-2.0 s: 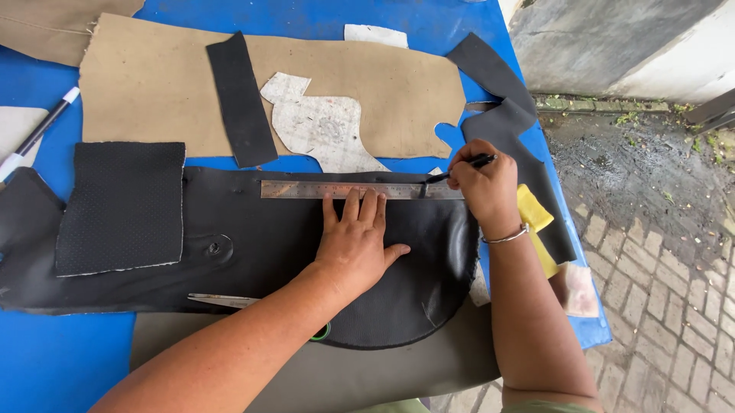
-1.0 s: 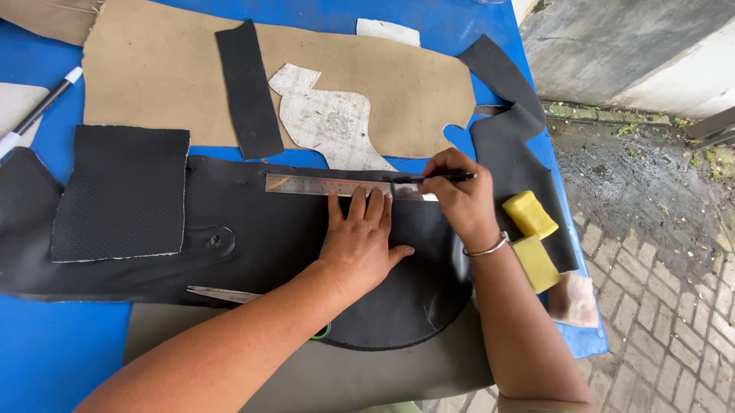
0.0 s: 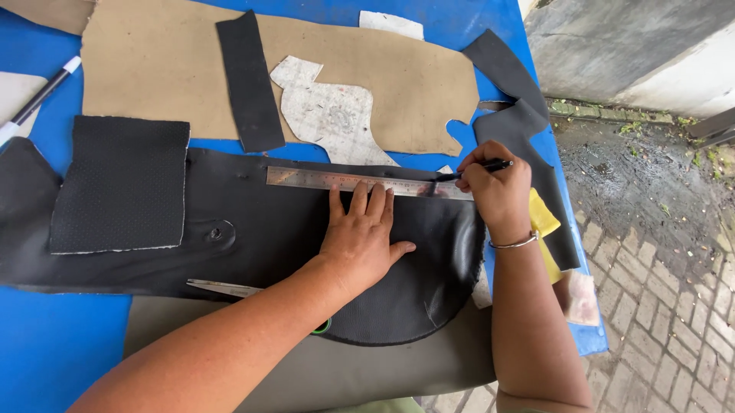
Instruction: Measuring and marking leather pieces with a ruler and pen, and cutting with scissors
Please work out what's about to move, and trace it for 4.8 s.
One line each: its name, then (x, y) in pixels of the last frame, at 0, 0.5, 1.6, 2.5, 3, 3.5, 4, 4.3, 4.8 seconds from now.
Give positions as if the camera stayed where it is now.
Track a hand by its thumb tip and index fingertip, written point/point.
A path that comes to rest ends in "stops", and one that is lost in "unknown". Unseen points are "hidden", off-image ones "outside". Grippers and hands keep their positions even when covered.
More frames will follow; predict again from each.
steel ruler: (374, 184) (375, 188) (376, 192) (375, 192) (374, 195) (372, 195) (374, 196) (372, 202) (372, 204)
black pen: (473, 171) (423, 178) (399, 182) (448, 176) (436, 180) (456, 177) (463, 180) (423, 190) (444, 186)
left hand: (413, 248)/(389, 193) (411, 251)/(389, 198) (409, 253)/(389, 203) (408, 255)/(389, 202) (407, 256)/(390, 204) (406, 257)/(388, 204) (406, 256)/(388, 206) (405, 262)/(389, 212) (405, 265)/(388, 214)
right hand: (470, 175)/(460, 171) (417, 181)/(415, 174) (388, 185)/(389, 179) (440, 179)/(433, 174) (424, 186)/(421, 178) (452, 182)/(443, 177) (459, 182)/(454, 180) (414, 193)/(410, 186) (435, 190)/(427, 183)

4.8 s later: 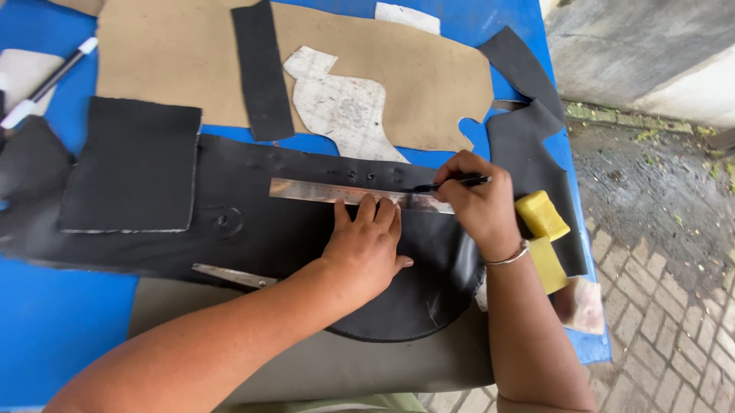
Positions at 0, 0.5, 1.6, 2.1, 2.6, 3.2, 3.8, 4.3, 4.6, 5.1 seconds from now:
steel ruler: (378, 198) (373, 203) (331, 194) (340, 192) stops
black pen: (451, 184) (427, 181) (308, 156) (423, 177) (495, 189) (342, 154) (271, 146) (368, 162) (422, 173) (490, 188)
left hand: (408, 261)/(393, 210) (368, 253)/(351, 200) (323, 255)/(301, 201) (320, 248)/(305, 200) (321, 248)/(307, 203) (323, 242)/(306, 193) stops
right hand: (442, 188)/(434, 180) (416, 189)/(407, 176) (306, 162)/(296, 160) (417, 180)/(407, 174) (491, 191)/(481, 184) (330, 160)/(320, 152) (265, 151)/(255, 147) (361, 167)/(351, 163) (416, 175)/(406, 170) (487, 190)/(477, 182)

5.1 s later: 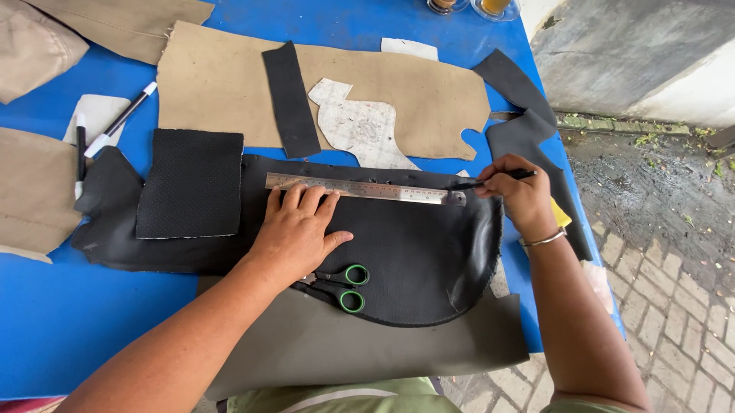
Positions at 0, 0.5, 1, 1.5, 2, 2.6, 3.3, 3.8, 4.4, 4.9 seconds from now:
black pen: (493, 180) (401, 160) (301, 156) (394, 162) (478, 174) (414, 170) (343, 155) (461, 171) (428, 161) (303, 149)
right hand: (490, 181)/(481, 176) (389, 165)/(384, 157) (292, 160)/(288, 152) (389, 166)/(380, 160) (471, 174)/(464, 169) (399, 175)/(398, 165) (336, 155)/(329, 152) (456, 174)/(447, 169) (418, 165)/(414, 156) (298, 151)/(291, 146)

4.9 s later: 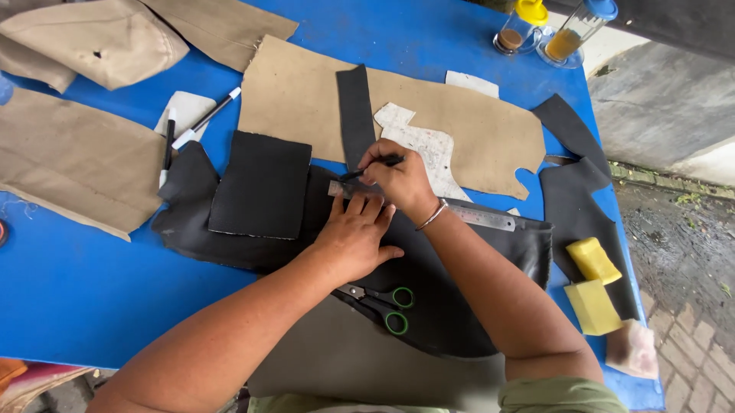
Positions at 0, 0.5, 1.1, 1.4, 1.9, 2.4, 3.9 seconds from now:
black pen: (371, 168) (447, 184) (523, 210) (555, 221) (401, 167) (467, 186) (536, 219)
left hand: (401, 252)/(390, 207) (399, 252)/(390, 211) (399, 249)/(391, 211) (398, 248)/(391, 211) (402, 254)/(392, 211) (398, 251)/(390, 211) (412, 246)/(406, 213)
right hand: (367, 170)/(360, 164) (442, 186)/(435, 180) (519, 211)/(512, 203) (552, 222)/(545, 215) (396, 167)/(392, 162) (462, 185)/(457, 181) (524, 217)/(525, 214)

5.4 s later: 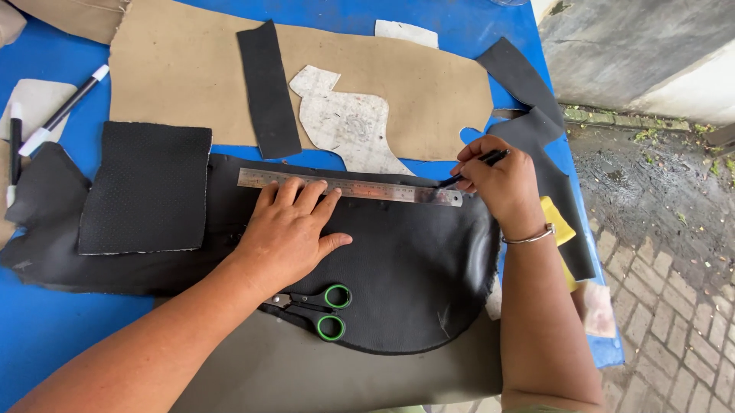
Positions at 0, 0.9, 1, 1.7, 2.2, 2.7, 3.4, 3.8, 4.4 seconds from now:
steel ruler: (350, 188) (344, 188) (345, 188) (345, 206) (346, 207) (356, 206) (352, 207) (346, 208) (352, 208)
black pen: (472, 170) (421, 194) (420, 193) (428, 213) (429, 211) (440, 184) (282, 166) (406, 181) (490, 193)
left hand: (346, 238)/(336, 195) (313, 197)/(314, 179) (313, 197)/(314, 182) (316, 219)/(319, 213) (357, 256)/(344, 211) (357, 261)/(338, 209) (354, 267)/(331, 216) (349, 265)/(331, 216) (345, 265)/(332, 217)
right hand: (468, 169)/(458, 163) (414, 208)/(410, 185) (420, 205)/(413, 181) (423, 226)/(420, 211) (427, 229)/(427, 202) (432, 163)/(421, 163) (268, 156)/(268, 157) (396, 174)/(395, 175) (484, 184)/(481, 193)

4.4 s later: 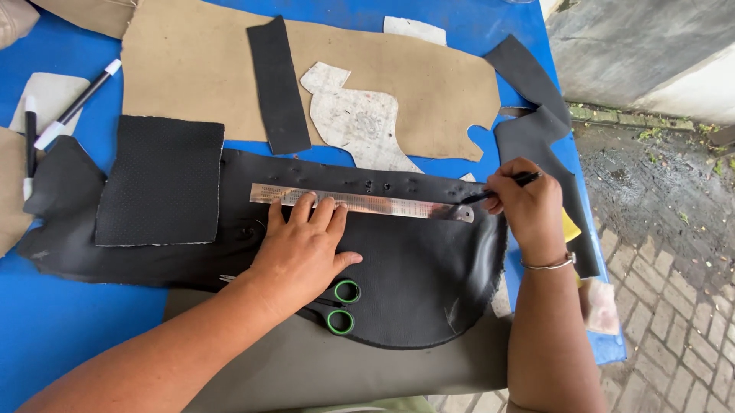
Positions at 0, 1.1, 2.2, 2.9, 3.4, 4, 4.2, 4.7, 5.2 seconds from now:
steel ruler: (362, 203) (361, 211) (361, 212) (361, 211) (362, 216) (359, 218) stops
black pen: (498, 189) (283, 173) (460, 192) (485, 193) (467, 194) (464, 188) (464, 195) (456, 204) (300, 184)
left hand: (354, 259)/(341, 211) (360, 271)/(340, 221) (353, 273)/(340, 222) (353, 272)/(340, 221) (365, 273)/(346, 224) (370, 276)/(347, 227) (368, 276)/(346, 229) (365, 280)/(347, 229) (368, 286)/(349, 229)
right hand: (493, 180)/(489, 189) (276, 173)/(268, 170) (451, 195)/(445, 192) (476, 192)/(473, 189) (458, 188)/(461, 190) (457, 182)/(458, 185) (455, 190)/(457, 193) (448, 201)/(446, 203) (290, 188)/(283, 182)

